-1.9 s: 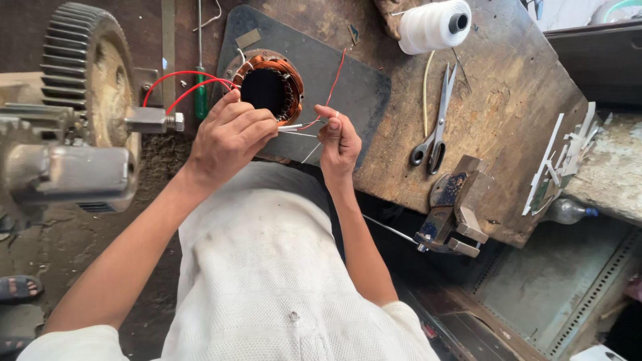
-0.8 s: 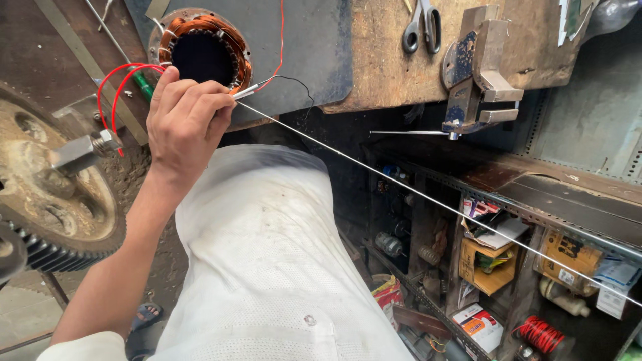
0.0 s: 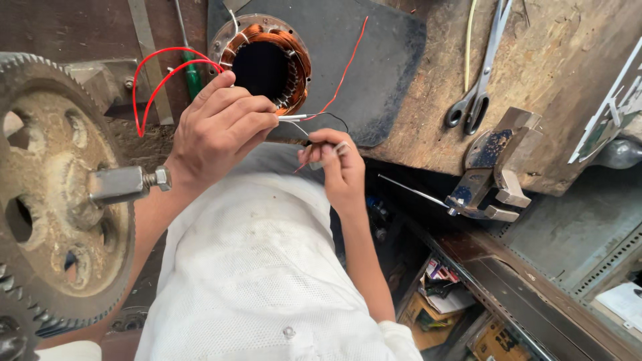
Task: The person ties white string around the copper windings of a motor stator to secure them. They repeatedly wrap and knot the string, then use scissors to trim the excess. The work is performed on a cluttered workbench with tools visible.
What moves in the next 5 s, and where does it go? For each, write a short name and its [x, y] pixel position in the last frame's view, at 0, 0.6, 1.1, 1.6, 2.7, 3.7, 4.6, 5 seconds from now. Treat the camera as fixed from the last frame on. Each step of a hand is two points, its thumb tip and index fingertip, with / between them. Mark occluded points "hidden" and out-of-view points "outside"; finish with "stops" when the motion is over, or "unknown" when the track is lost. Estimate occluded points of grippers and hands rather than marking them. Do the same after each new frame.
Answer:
motor stator with copper windings: [261, 68] [271, 109] [267, 102] [258, 69] [260, 77] [257, 78] [261, 94] [255, 91]
length of white string: [309, 136] [308, 150] [333, 170] [326, 154] [289, 116] [322, 134] [296, 114] [329, 178]
left hand: [271, 122]/[270, 119] [271, 136]/[274, 138] [273, 132]/[272, 136] [267, 125]/[271, 118] [263, 134]/[268, 126] [268, 132]/[266, 127] [273, 140]/[270, 133] [268, 136]/[269, 133]
right hand: [331, 151]/[320, 143] [289, 119]/[306, 110] [345, 176]/[334, 137] [351, 148]/[345, 131] [303, 110]/[274, 84] [332, 149]/[344, 134] [285, 161]/[295, 174] [368, 289]/[371, 291]

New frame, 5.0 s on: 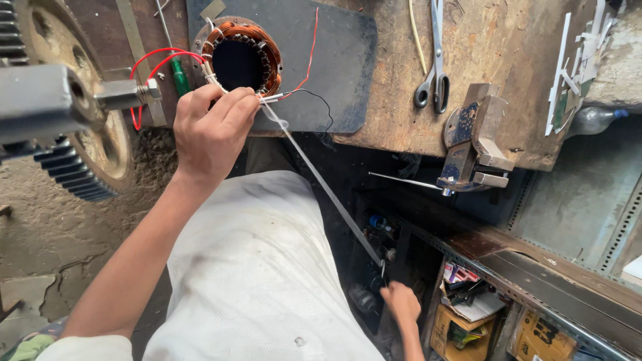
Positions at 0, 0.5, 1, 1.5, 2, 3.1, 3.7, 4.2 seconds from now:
motor stator with copper windings: [237, 62] [244, 72] [246, 77] [242, 70] [247, 76] [243, 74] [251, 84] [250, 85]
length of white string: [323, 186] [307, 159] [312, 157] [281, 123] [292, 119] [278, 101] [280, 113] [293, 134]
left hand: [253, 106]/[253, 99] [265, 108]/[264, 101] [270, 108]/[270, 99] [265, 109]/[267, 99] [271, 109]/[268, 100] [264, 116]/[264, 107] [279, 120]/[270, 110] [278, 115]/[276, 103]
right hand: [382, 289]/[386, 293] [301, 130]/[302, 115] [275, 106]/[263, 102] [273, 102]/[265, 95] [293, 121]/[297, 137] [278, 112]/[266, 93] [270, 119]/[263, 108] [291, 109]/[279, 111]

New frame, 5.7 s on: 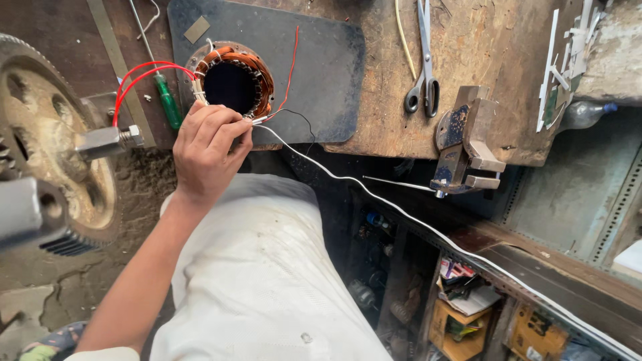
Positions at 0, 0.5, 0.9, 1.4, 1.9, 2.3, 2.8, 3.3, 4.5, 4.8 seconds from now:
length of white string: hidden [300, 118] [288, 119] [264, 116] [270, 121] [267, 112] [281, 173] [268, 151] [403, 173] [391, 185]
left hand: [246, 124]/[244, 123] [251, 127]/[230, 125] [253, 127]/[236, 116] [245, 116]/[228, 98] [248, 121]/[231, 97] [249, 119]/[232, 97] [244, 118]/[233, 98] [257, 124]/[244, 99] [236, 128]/[253, 115] [243, 133]/[269, 115]

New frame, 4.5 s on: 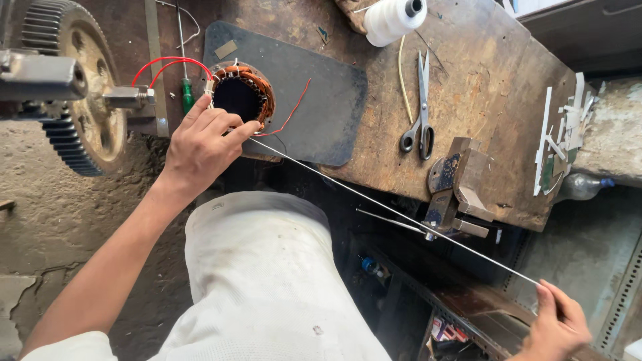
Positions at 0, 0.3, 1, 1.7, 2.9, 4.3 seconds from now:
length of white string: [393, 211] [383, 224] [290, 230] [383, 220] [289, 125] [273, 121]
left hand: [237, 134]/[254, 123] [242, 139]/[269, 128] [243, 144]/[244, 139] [246, 141]/[243, 142] [250, 151]/[247, 151] [245, 144]/[241, 143]
right hand: [531, 282]/[538, 280] [506, 302]/[510, 303] [355, 316]/[356, 315] [528, 208]/[534, 202] [269, 116]/[255, 101] [274, 146]/[285, 144]

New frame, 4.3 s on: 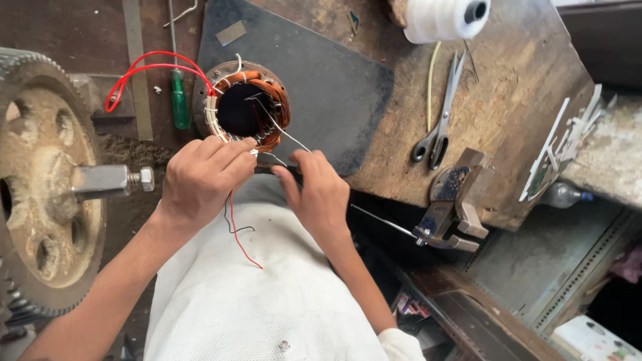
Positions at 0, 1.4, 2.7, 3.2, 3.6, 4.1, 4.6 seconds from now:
motor stator with copper windings: [243, 108] [257, 102] [263, 117] [260, 126] [259, 123] [260, 109] [260, 104]
length of white string: [283, 131] [292, 203] [286, 189] [276, 168] [278, 204] [291, 143] [283, 136]
left hand: [249, 160]/[243, 161] [238, 153]/[235, 152] [262, 158]/[268, 151] [268, 158]/[274, 155] [265, 156]/[271, 150] [258, 154]/[267, 145] [260, 154]/[264, 142]
right hand: [282, 161]/[294, 160] [334, 302]/[334, 309] [263, 150]/[262, 137] [262, 159]/[275, 145] [293, 206]/[272, 198] [275, 146]/[273, 127] [269, 149]/[263, 128]

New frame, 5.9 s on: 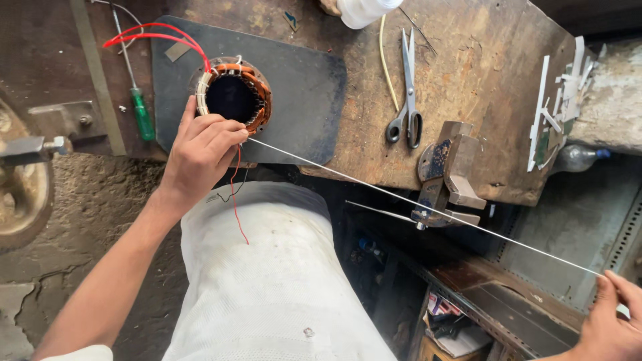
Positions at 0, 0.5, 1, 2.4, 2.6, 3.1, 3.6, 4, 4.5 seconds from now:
motor stator with copper windings: [230, 97] [241, 98] [251, 116] [240, 95] stops
length of white string: [425, 207] [429, 210] [292, 115] [325, 136] [319, 135] [288, 182] [270, 151] [262, 137] [283, 141]
left hand: [238, 146]/[242, 137] [246, 143]/[253, 132] [251, 155]/[255, 142] [244, 140]/[248, 130] [244, 140]/[247, 131] [247, 140]/[250, 130] stops
right hand: [606, 287]/[611, 285] outside [297, 123]/[301, 113] [262, 150]/[269, 155] [281, 167]/[287, 175] [350, 226]/[353, 217] [265, 131]/[258, 121] [262, 151]/[285, 123] [303, 143]/[295, 166]

